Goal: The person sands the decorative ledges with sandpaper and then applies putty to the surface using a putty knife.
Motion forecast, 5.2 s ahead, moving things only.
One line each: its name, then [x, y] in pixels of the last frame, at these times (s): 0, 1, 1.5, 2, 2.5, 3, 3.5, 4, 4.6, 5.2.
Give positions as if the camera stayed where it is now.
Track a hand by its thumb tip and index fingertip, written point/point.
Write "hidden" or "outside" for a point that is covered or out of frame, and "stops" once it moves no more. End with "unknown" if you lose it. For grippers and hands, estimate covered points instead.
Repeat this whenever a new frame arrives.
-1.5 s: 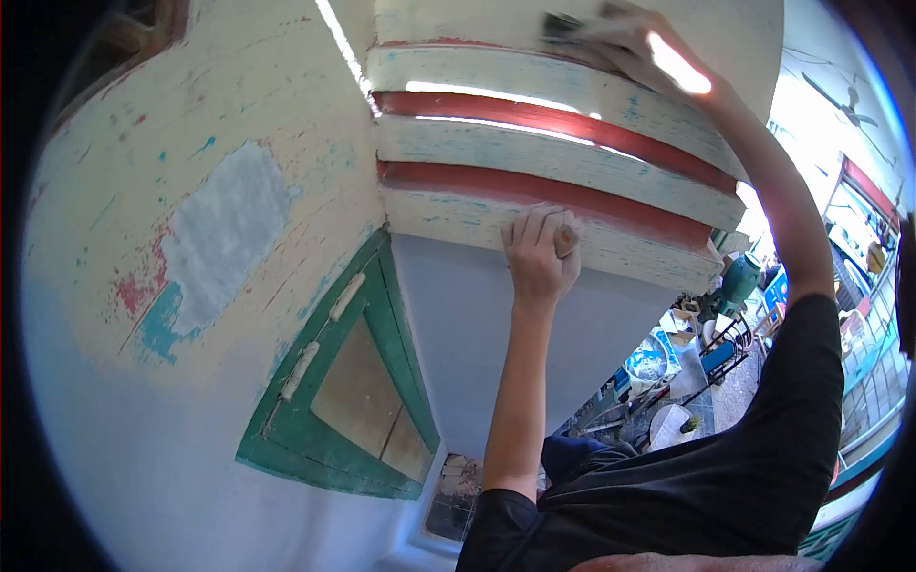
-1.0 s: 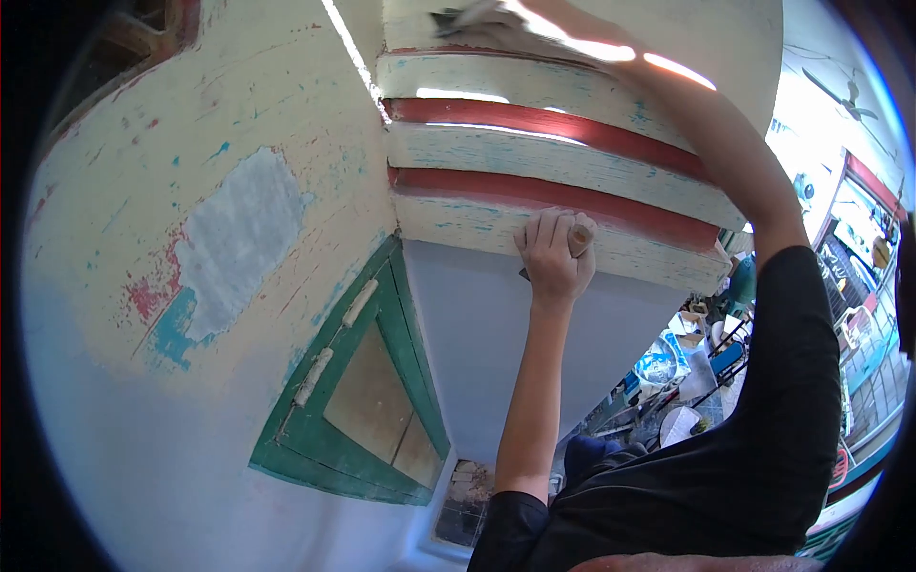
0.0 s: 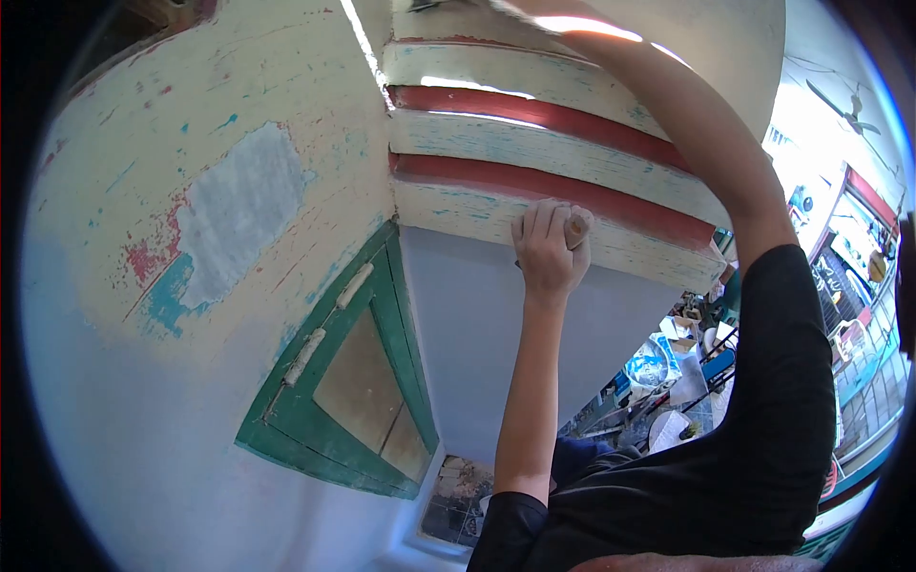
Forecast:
folded dark gray sandpaper: [434, 4] [639, 26] [521, 28] [697, 95] [619, 64] [731, 90] [636, 59] [750, 90] [790, 81] [796, 116]
right hand: outside [666, 51]/[644, 31] [555, 39]/[544, 14] [714, 122]/[701, 103] [652, 80]/[638, 55] [744, 113]/[734, 92] [663, 80]/[649, 68] [765, 113]/[754, 95] [796, 86]/[792, 74] [796, 119]/[795, 108]

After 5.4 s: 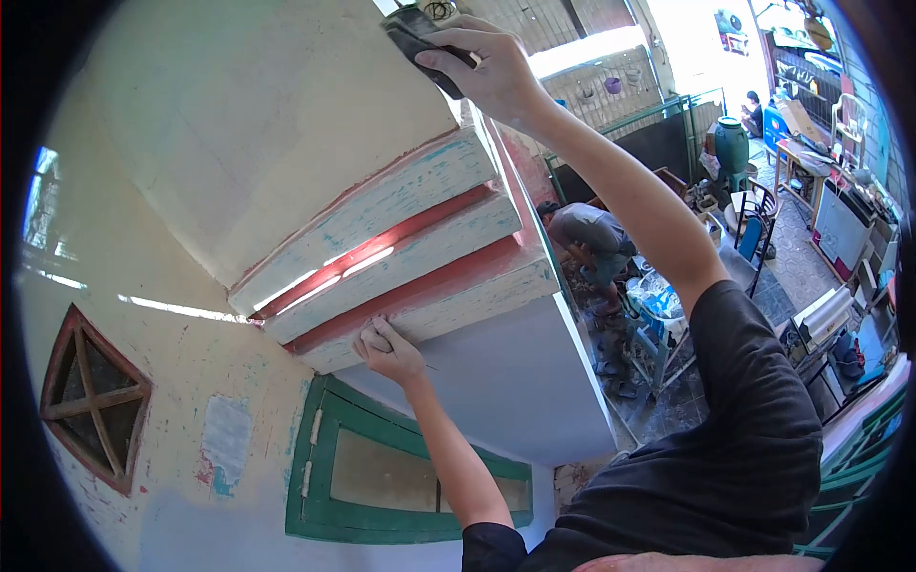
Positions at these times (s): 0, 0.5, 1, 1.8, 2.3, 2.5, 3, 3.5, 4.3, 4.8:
folded dark gray sandpaper: [426, 46] [435, 61] [440, 53] [389, 18] [430, 53] [425, 43] [422, 40] [434, 63] [403, 25] [415, 38]
putty knife with wooden handle: [381, 343] [387, 336] [454, 197] [444, 196] [446, 193] [446, 191] stops
left hand: [379, 320]/[385, 321] [376, 308]/[385, 313] [462, 165]/[439, 140] [450, 172]/[446, 149] [450, 160]/[440, 149] [452, 159]/[440, 149] [450, 155]/[439, 151] [450, 158]/[439, 149] [446, 170]/[442, 149] [446, 168]/[440, 150]
right hand: [427, 64]/[425, 45] [432, 84]/[429, 58] [429, 66]/[423, 46] [382, 29]/[378, 17] [427, 57]/[426, 74] [428, 42]/[432, 65] [424, 41]/[425, 62] [439, 64]/[425, 70] [404, 31]/[401, 37] [423, 45]/[413, 49]

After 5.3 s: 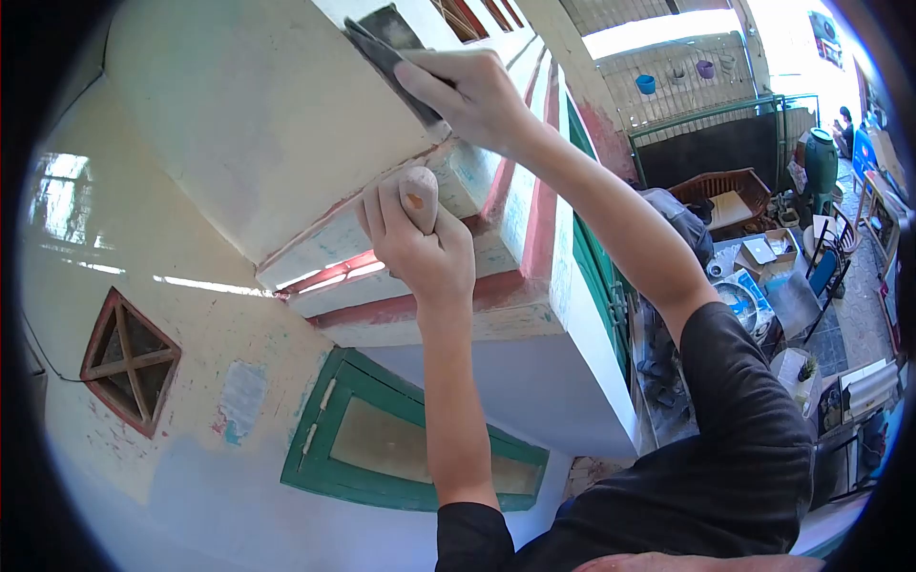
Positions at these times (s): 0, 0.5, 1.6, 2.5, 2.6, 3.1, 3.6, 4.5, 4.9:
folded dark gray sandpaper: [394, 59] [395, 61] [394, 50] [373, 30] outside outside outside [303, 47] [316, 8]
putty knife with wooden handle: [414, 217] [415, 218] [415, 217] [417, 217] [416, 218] [415, 218] [415, 216] [402, 244] [402, 245]
right hand: [400, 73]/[392, 71] [397, 81]/[388, 70] [393, 59]/[400, 73] [371, 42]/[394, 57] outside/[376, 12] outside outside [330, 64]/[344, 46] [298, 13]/outside

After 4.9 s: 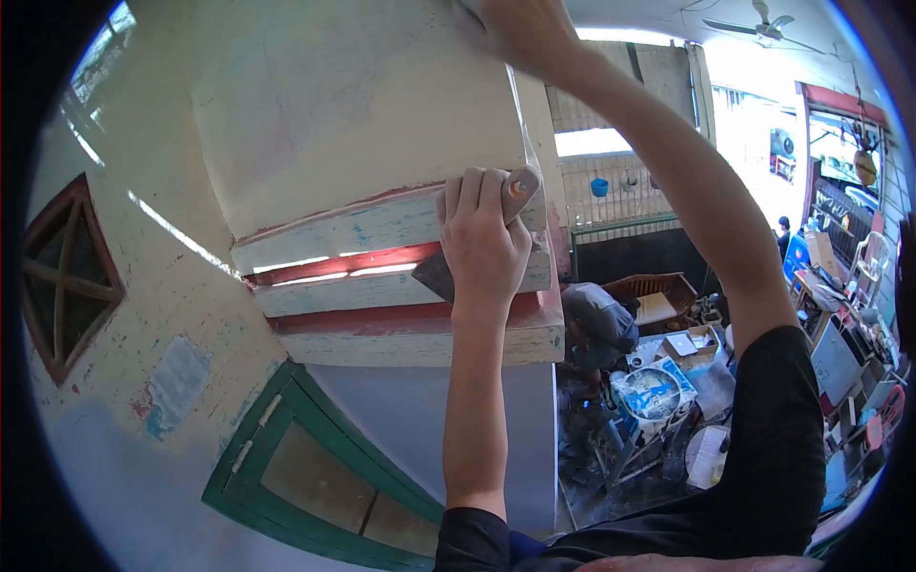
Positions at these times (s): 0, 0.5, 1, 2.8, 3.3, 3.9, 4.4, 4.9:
folded dark gray sandpaper: [469, 20] [480, 36] [485, 30] hidden hidden hidden [527, 99] [528, 123]
putty knife with wooden handle: [472, 240] [470, 239] [472, 241] hidden hidden [475, 237] [492, 214] [496, 212]
right hand: [458, 14]/[461, 2] [473, 43]/[487, 34] [471, 28]/[490, 28] unknown

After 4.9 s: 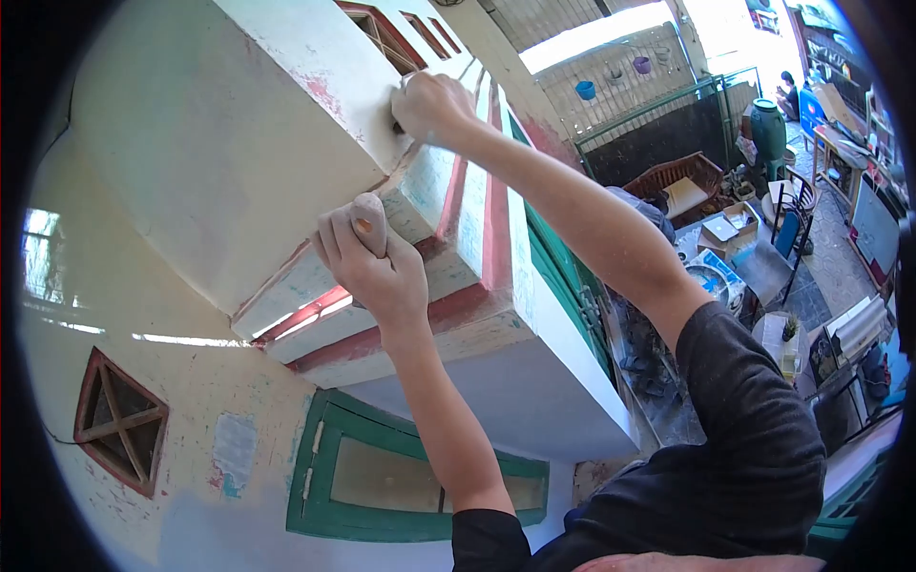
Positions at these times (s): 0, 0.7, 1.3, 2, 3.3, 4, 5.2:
folded dark gray sandpaper: [399, 103] [387, 84] [373, 99] [367, 115] [368, 114] [558, 221] [506, 397]
putty knife with wooden handle: [368, 245] [368, 243] [370, 242] [371, 247] [370, 249] [369, 270] [489, 429]
left hand: [374, 205]/[367, 210] [374, 217]/[365, 210] [373, 218]/[364, 204] [373, 224]/[361, 202] [375, 223]/[368, 210] [383, 232]/[369, 213] [497, 394]/[481, 398]
right hand: [399, 101]/[413, 129] [385, 83]/[398, 108] [370, 89]/[385, 118] [358, 111]/[379, 131] [368, 110]/[383, 124] [565, 216]/[545, 207] [519, 427]/[503, 366]

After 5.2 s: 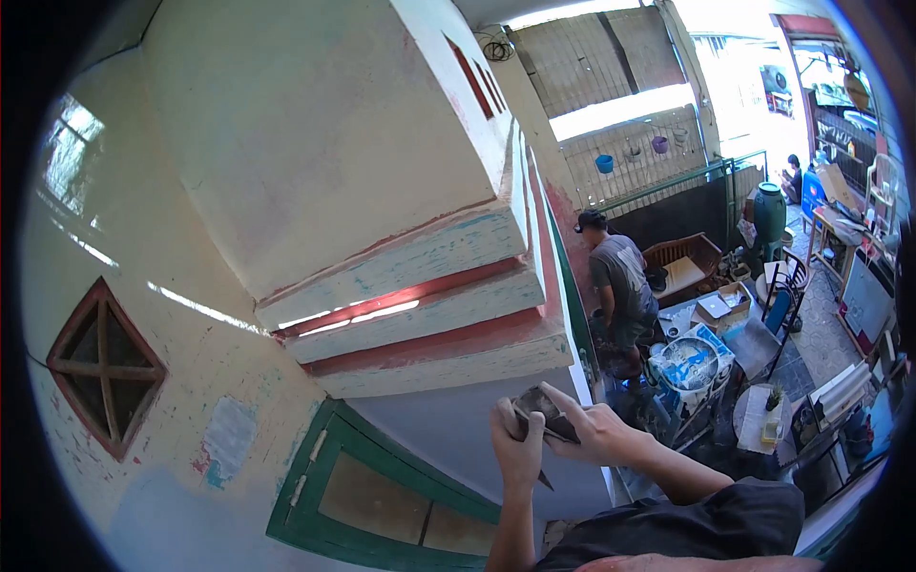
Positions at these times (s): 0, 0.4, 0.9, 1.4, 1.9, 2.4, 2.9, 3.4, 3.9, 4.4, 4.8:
folded dark gray sandpaper: [545, 413] [531, 440] [499, 428] [470, 433] [522, 402] [480, 320] [486, 315] [453, 309] [449, 269] [453, 276] [458, 287]
putty knife with wooden handle: [524, 443] [511, 464] [489, 456] [512, 427] [539, 312] [469, 170] [492, 162] [465, 172] [470, 137] [468, 148] [465, 165]
left hand: [535, 411]/[520, 414] [511, 426]/[514, 429] [462, 426]/[470, 424] [425, 435]/[431, 423] [496, 371]/[505, 364] [500, 286]/[494, 285] [486, 254]/[492, 253] [458, 254]/[460, 250] [462, 222]/[461, 220] [460, 222]/[456, 220] [463, 229]/[460, 230]
right hand: [554, 442]/[548, 383] [536, 465]/[524, 411] [531, 453]/[557, 401] [559, 415]/[552, 408] [524, 243]/[536, 208] [443, 108]/[451, 95] [445, 111]/[484, 89] [430, 119]/[424, 135] [439, 87]/[427, 110] [430, 91]/[421, 111] [424, 101]/[416, 123]

